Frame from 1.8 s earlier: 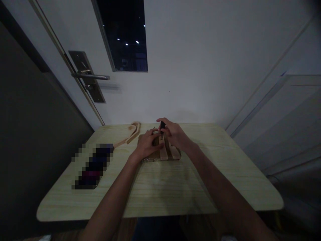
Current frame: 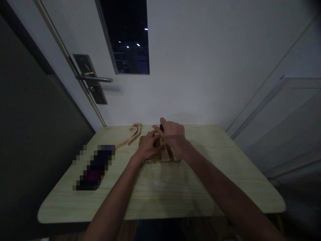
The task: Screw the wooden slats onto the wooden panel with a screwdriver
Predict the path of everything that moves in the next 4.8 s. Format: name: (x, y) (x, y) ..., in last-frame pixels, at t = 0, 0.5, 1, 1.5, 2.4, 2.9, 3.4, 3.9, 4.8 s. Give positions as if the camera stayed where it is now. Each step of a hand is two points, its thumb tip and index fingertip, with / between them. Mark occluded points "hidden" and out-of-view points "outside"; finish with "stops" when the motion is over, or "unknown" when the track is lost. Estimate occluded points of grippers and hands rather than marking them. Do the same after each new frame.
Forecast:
left hand: (164, 146)/(164, 138) (164, 146)/(164, 137) (164, 146)/(164, 137) (164, 146)/(164, 137) (165, 146)/(164, 137) (164, 147)/(164, 136) (164, 146)/(164, 138) (164, 146)/(164, 137) (163, 139)/(163, 139)
right hand: (153, 126)/(160, 124) (161, 129)/(161, 126) (157, 127)/(161, 125) (157, 126)/(159, 122) (160, 127)/(166, 128) (161, 131)/(160, 130) (159, 131)/(159, 131) (153, 126)/(160, 126) (160, 127)/(161, 126)

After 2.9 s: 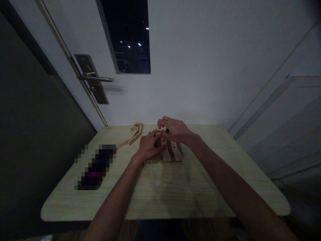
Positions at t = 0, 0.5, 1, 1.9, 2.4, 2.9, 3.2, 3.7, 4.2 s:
left hand: (165, 147)/(165, 136) (165, 146)/(165, 138) (165, 146)/(165, 137) (164, 140)/(164, 139) (164, 139)/(164, 139) (165, 144)/(162, 137) stops
right hand: (162, 131)/(161, 130) (160, 131)/(160, 131) (154, 126)/(161, 126) (161, 127)/(162, 126) (161, 132)/(159, 129) (160, 131)/(162, 127) (160, 131)/(159, 124) (161, 131)/(159, 122) (162, 130)/(156, 126)

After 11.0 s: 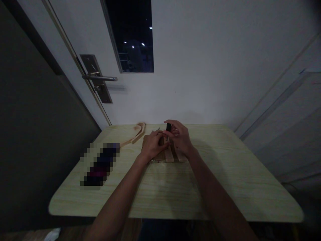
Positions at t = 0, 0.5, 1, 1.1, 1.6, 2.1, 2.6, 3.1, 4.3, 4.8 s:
right hand: (164, 131)/(164, 124) (167, 130)/(165, 121) (169, 129)/(164, 122) (169, 129)/(165, 121) (166, 130)/(166, 122) (168, 130)/(165, 122) (165, 132)/(161, 124) (163, 133)/(163, 124) (170, 128)/(164, 120) (166, 129)/(164, 121)

